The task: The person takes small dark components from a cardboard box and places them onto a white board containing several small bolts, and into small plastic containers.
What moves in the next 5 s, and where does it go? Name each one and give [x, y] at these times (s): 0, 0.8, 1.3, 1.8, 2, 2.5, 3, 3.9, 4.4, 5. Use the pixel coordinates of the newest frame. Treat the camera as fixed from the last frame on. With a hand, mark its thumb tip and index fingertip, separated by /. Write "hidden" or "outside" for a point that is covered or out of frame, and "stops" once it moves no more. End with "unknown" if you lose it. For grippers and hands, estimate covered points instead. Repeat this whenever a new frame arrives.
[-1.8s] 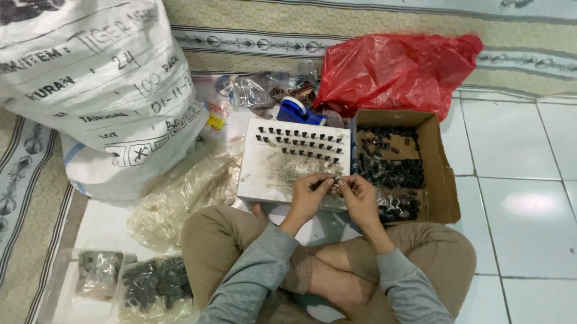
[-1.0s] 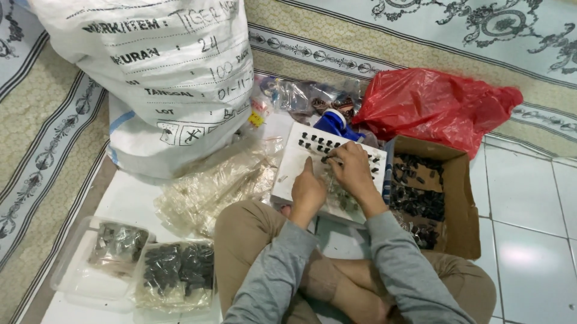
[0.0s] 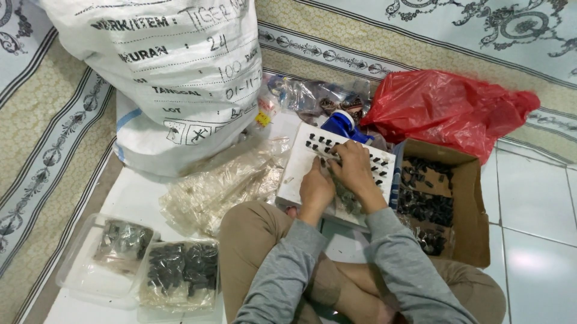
left hand: [326, 177]/[316, 159] [317, 169]/[311, 155] [320, 171]/[314, 157] [321, 170]/[316, 156] [324, 168]/[315, 153] [365, 170]/[361, 185] [435, 215]/[435, 206] [442, 201]/[436, 202] [435, 209]/[426, 206] [441, 209]/[437, 203]
right hand: [332, 163]/[332, 154] [323, 163]/[321, 161] [325, 158]/[327, 156] [324, 159]/[326, 155] [329, 157]/[330, 152] [452, 210]/[455, 206] [436, 230]/[434, 225] [467, 211]/[457, 207] [453, 212]/[444, 211] [453, 211]/[445, 211]

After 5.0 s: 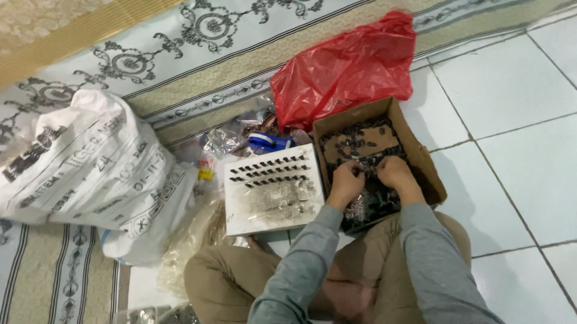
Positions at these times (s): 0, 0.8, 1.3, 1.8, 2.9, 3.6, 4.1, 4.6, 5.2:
small black component: hidden [263, 193] [251, 194] [251, 199] [238, 190] [242, 186] stops
left hand: [363, 173]/[362, 168] [255, 199]/[258, 190] [246, 195]/[247, 189] [245, 199]/[247, 193] [237, 208]/[233, 195] [213, 201]/[220, 204] [265, 198]/[263, 191] [358, 170]/[357, 163] [363, 142]/[364, 144]
right hand: [381, 166]/[381, 167] [267, 192]/[265, 194] [251, 193]/[251, 196] [247, 199]/[249, 194] [241, 192]/[239, 189] [242, 180]/[240, 173] [381, 192]/[389, 184] [391, 180]/[392, 175] [387, 168]/[391, 167]

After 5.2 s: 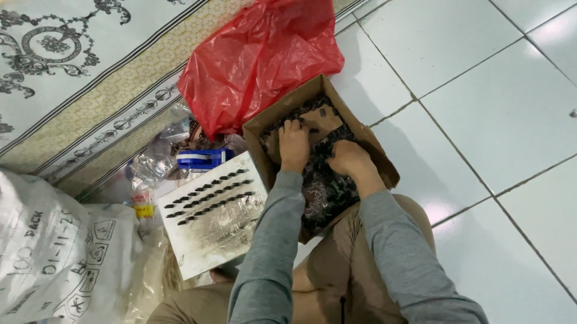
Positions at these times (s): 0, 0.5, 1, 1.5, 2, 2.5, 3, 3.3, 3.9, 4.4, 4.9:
small black component: hidden hidden hidden hidden [264, 212] [266, 223] [265, 221] [260, 218] [174, 231] hidden hidden
left hand: [301, 133]/[304, 135] [320, 149]/[317, 146] [320, 159]/[322, 156] [319, 168]/[324, 172] [252, 227]/[254, 218] [252, 235]/[254, 227] [251, 229]/[254, 221] [248, 227]/[251, 219] [168, 260]/[160, 246] stops
right hand: [330, 161]/[335, 156] [329, 143]/[329, 143] [322, 156]/[330, 152] [333, 147]/[334, 156] [266, 217]/[264, 216] [255, 241]/[256, 238] [250, 237]/[246, 237] [246, 240]/[239, 232] [190, 238]/[188, 235] [175, 224]/[172, 224] [175, 228]/[169, 225]

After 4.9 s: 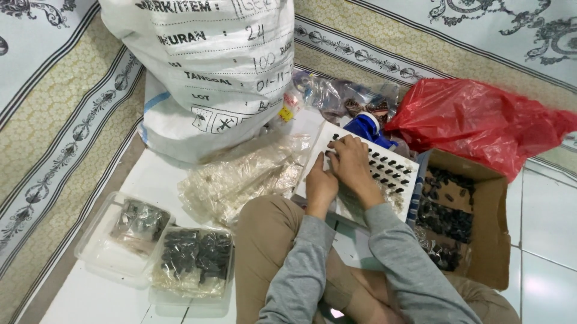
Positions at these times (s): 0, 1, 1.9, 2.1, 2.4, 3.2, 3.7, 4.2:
small clear plastic bag: hidden [243, 154] outside outside outside [396, 315] [378, 289] [380, 267]
left hand: [327, 172]/[322, 154] [228, 163]/[226, 169] outside outside outside outside [377, 282]/[378, 277] [376, 275]/[381, 248]
right hand: [330, 157]/[330, 150] [352, 255]/[347, 251] outside/[411, 304] outside/[410, 320] outside/[391, 316] [394, 315]/[389, 314] [386, 302]/[381, 291] [392, 286]/[384, 259]

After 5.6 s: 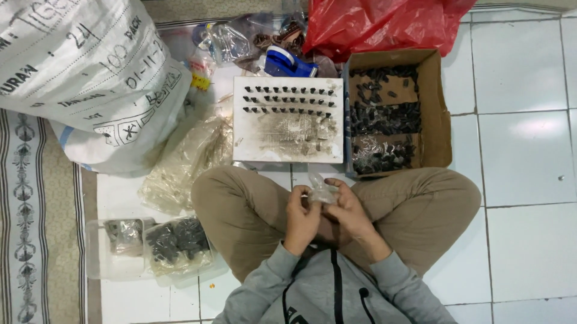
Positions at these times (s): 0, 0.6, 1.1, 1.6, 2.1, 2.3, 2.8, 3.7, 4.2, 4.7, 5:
small clear plastic bag: [321, 189] [311, 180] [283, 153] [277, 148] [284, 148] [284, 144] [280, 137] [280, 145] stops
first pinch of black components: [328, 115] [328, 115] [326, 117] [316, 117] [284, 152] [286, 152] [271, 141] [278, 147] stops
second pinch of black components: hidden hidden hidden hidden [311, 92] [311, 92] [321, 87] [286, 140] hidden hidden hidden
third pinch of black components: hidden hidden hidden hidden hidden hidden hidden hidden [301, 121] [316, 109] [309, 118]
left hand: [316, 201]/[313, 192] [304, 188]/[304, 190] [274, 165]/[274, 158] [278, 156]/[276, 155] [282, 155]/[282, 148] [280, 156]/[277, 145] [276, 155]/[276, 146] [273, 149]/[274, 140] [268, 150]/[271, 142] stops
right hand: [325, 210]/[325, 180] [320, 193]/[322, 178] [319, 120]/[331, 95] [317, 122]/[320, 116] [291, 149]/[293, 145] [294, 150]/[292, 142] [321, 94]/[318, 79] [287, 144]/[285, 137] [291, 142]/[287, 138] [313, 118]/[314, 102] [306, 124]/[308, 113]

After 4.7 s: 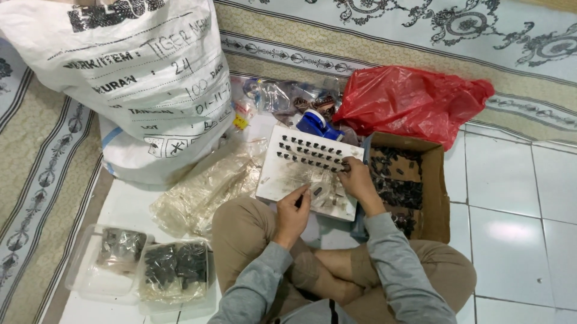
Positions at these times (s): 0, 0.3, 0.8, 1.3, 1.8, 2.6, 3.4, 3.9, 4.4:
third pinch of black components: [345, 166] [342, 171] [317, 192] [316, 194] hidden hidden hidden hidden hidden
fourth pinch of black components: hidden hidden hidden hidden hidden [336, 151] [338, 150] [333, 164] [313, 189]
right hand: [340, 173]/[343, 160] [338, 176]/[341, 167] [316, 197]/[316, 186] [316, 202]/[317, 187] [330, 190]/[339, 173] [322, 190]/[323, 181] [337, 155]/[333, 140] [333, 167]/[330, 163] [319, 191]/[317, 178]

